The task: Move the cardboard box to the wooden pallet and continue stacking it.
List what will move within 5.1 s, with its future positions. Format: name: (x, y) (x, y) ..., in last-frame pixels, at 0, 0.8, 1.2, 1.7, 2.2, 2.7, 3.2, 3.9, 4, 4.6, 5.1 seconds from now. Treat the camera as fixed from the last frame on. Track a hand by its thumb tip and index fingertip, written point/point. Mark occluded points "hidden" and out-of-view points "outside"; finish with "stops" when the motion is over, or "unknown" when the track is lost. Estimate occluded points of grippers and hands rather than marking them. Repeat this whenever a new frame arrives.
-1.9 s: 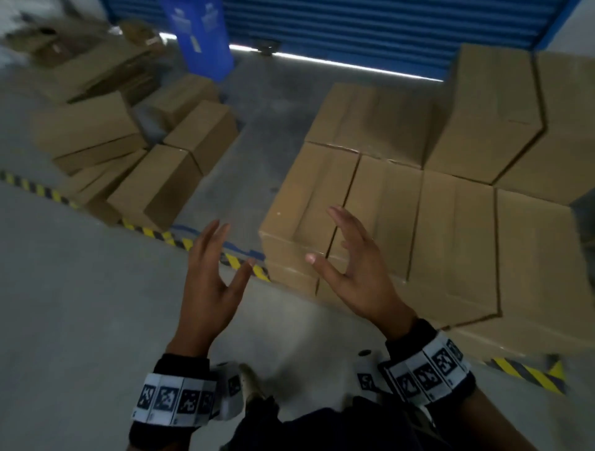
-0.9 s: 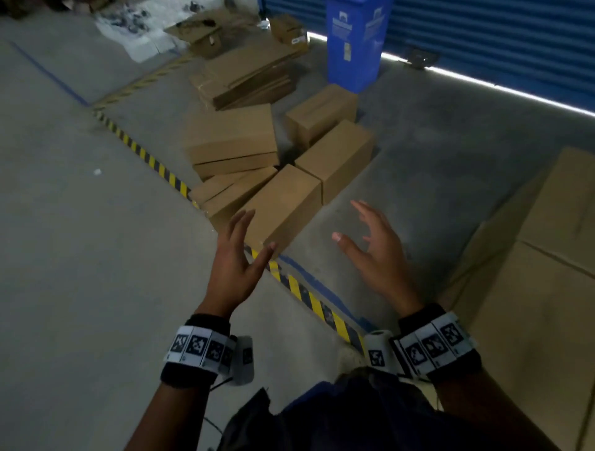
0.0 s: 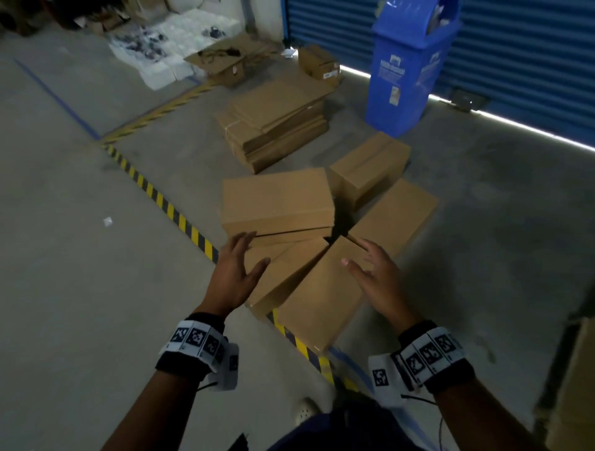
long brown cardboard box: (277, 205) (277, 205) (281, 208) (283, 225) (272, 211) (272, 218) (268, 194) (301, 150) (300, 155) (250, 407) outside
left hand: (268, 258)/(255, 234) (249, 166)/(249, 157) (259, 168)/(260, 164) (261, 190)/(264, 178) (259, 178)/(264, 182) (250, 181)/(253, 181) (245, 150)/(249, 152) (227, 87)/(238, 95) (217, 91)/(232, 92) (67, 251)/(155, 217) outside
right hand: (347, 262)/(358, 240) (283, 187)/(298, 186) (276, 199)/(294, 203) (265, 212)/(273, 221) (261, 185)/(265, 193) (271, 217)/(278, 230) (263, 172)/(268, 190) (220, 145)/(241, 162) (198, 158)/(220, 174) outside unknown

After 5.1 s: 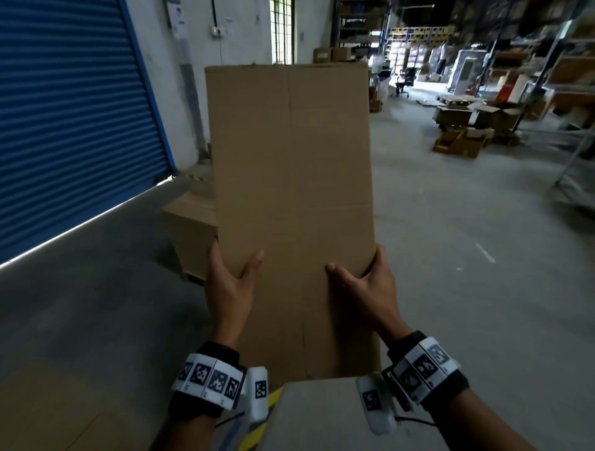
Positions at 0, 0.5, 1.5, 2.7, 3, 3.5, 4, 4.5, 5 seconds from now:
long brown cardboard box: (293, 223) (344, 173) (292, 122) (245, 169) (246, 183) (236, 180) (234, 170) (229, 170) (228, 170)
left hand: (258, 257)/(223, 238) (334, 168)/(308, 164) (304, 116)/(290, 116) (258, 155)/(246, 152) (254, 166)/(240, 166) (241, 160)/(228, 162) (262, 159)/(241, 160) (259, 159)/(238, 164) (258, 161)/(237, 165)
right hand: (329, 266)/(360, 240) (390, 171)/(387, 170) (328, 115)/(330, 108) (272, 141)/(266, 134) (268, 158)/(260, 152) (256, 150)/(250, 149) (272, 160)/(256, 153) (266, 163)/(254, 152) (265, 162)/(254, 151)

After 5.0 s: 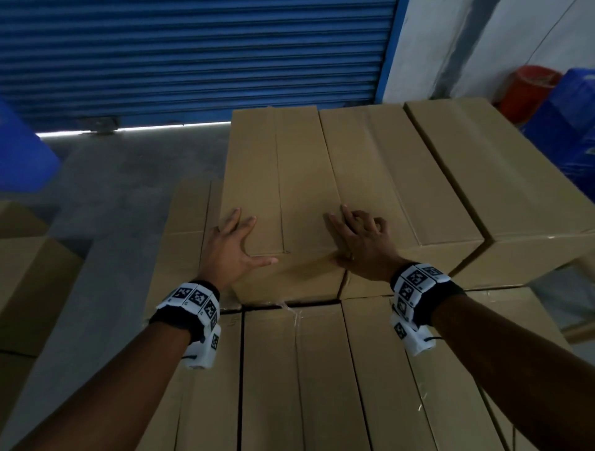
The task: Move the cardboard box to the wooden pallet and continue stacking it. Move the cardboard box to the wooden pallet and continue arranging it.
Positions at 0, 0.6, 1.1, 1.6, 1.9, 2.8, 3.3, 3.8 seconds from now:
left hand: (278, 260)/(251, 219) (279, 262)/(252, 218) (256, 228)/(239, 162) unknown
right hand: (332, 259)/(332, 210) (328, 259)/(333, 210) (316, 228)/(346, 175) unknown

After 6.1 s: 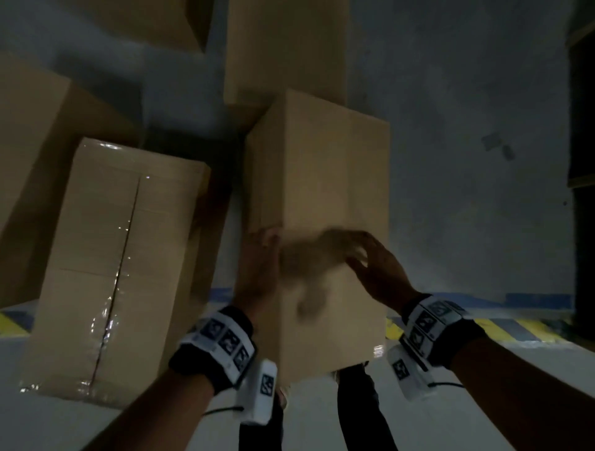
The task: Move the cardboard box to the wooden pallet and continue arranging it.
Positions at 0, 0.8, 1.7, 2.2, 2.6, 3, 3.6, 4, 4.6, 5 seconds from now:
long brown cardboard box: (316, 237) (363, 251) hidden hidden hidden hidden hidden hidden hidden hidden
left hand: (279, 229)/(284, 231) (331, 222)/(298, 220) unknown
right hand: (345, 257)/(349, 235) (420, 234)/(427, 235) unknown

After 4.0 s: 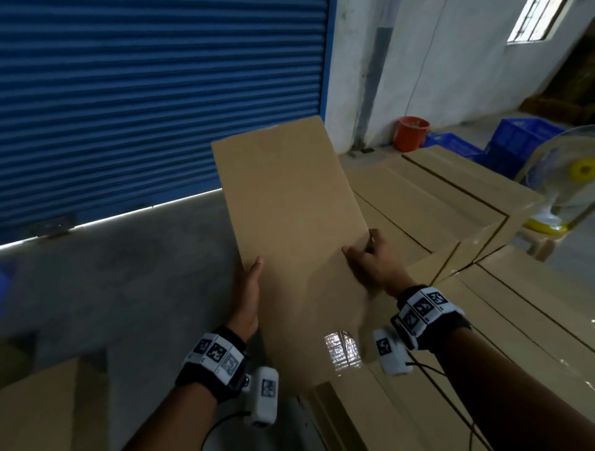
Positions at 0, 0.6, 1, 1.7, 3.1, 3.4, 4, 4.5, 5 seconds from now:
long brown cardboard box: (296, 251) (315, 262) (319, 265) (319, 261) (312, 249) stops
left hand: (256, 248)/(247, 252) (285, 261)/(272, 260) (302, 282)/(297, 279) (303, 280)/(295, 278) (294, 264)/(287, 263) (294, 264)/(286, 261) (292, 271)/(288, 247) (292, 277)/(299, 258) (290, 313)/(290, 316)
right hand: (343, 247)/(360, 236) (349, 246)/(357, 231) (344, 265)/(344, 259) (369, 296)/(390, 291) (363, 288)/(372, 276) (360, 287)/(370, 276) (325, 284)/(339, 269) (314, 308)/(330, 279) (313, 307)/(331, 276)

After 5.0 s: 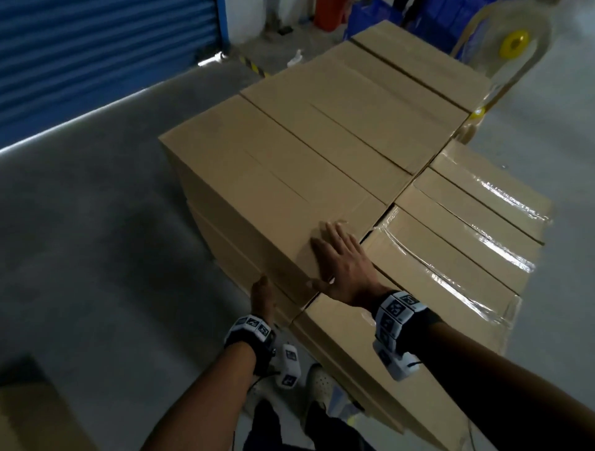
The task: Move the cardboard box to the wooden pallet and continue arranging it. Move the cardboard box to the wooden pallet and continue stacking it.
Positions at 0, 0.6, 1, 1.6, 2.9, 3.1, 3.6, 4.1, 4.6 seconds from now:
long brown cardboard box: (270, 191) (275, 191) (276, 194) (287, 201) (285, 195) (285, 195) (285, 195) (285, 195) hidden
left hand: (266, 277)/(264, 277) (287, 280)/(290, 273) (284, 277)/(290, 273) (202, 187)/(208, 196) (182, 110)/(163, 116) (205, 101)/(195, 90) outside unknown
right hand: (305, 282)/(315, 234) (316, 287)/(312, 239) (317, 290)/(313, 240) (288, 219)/(293, 197) (262, 134)/(287, 107) (280, 123)/(305, 89) (226, 362)/(220, 255) unknown

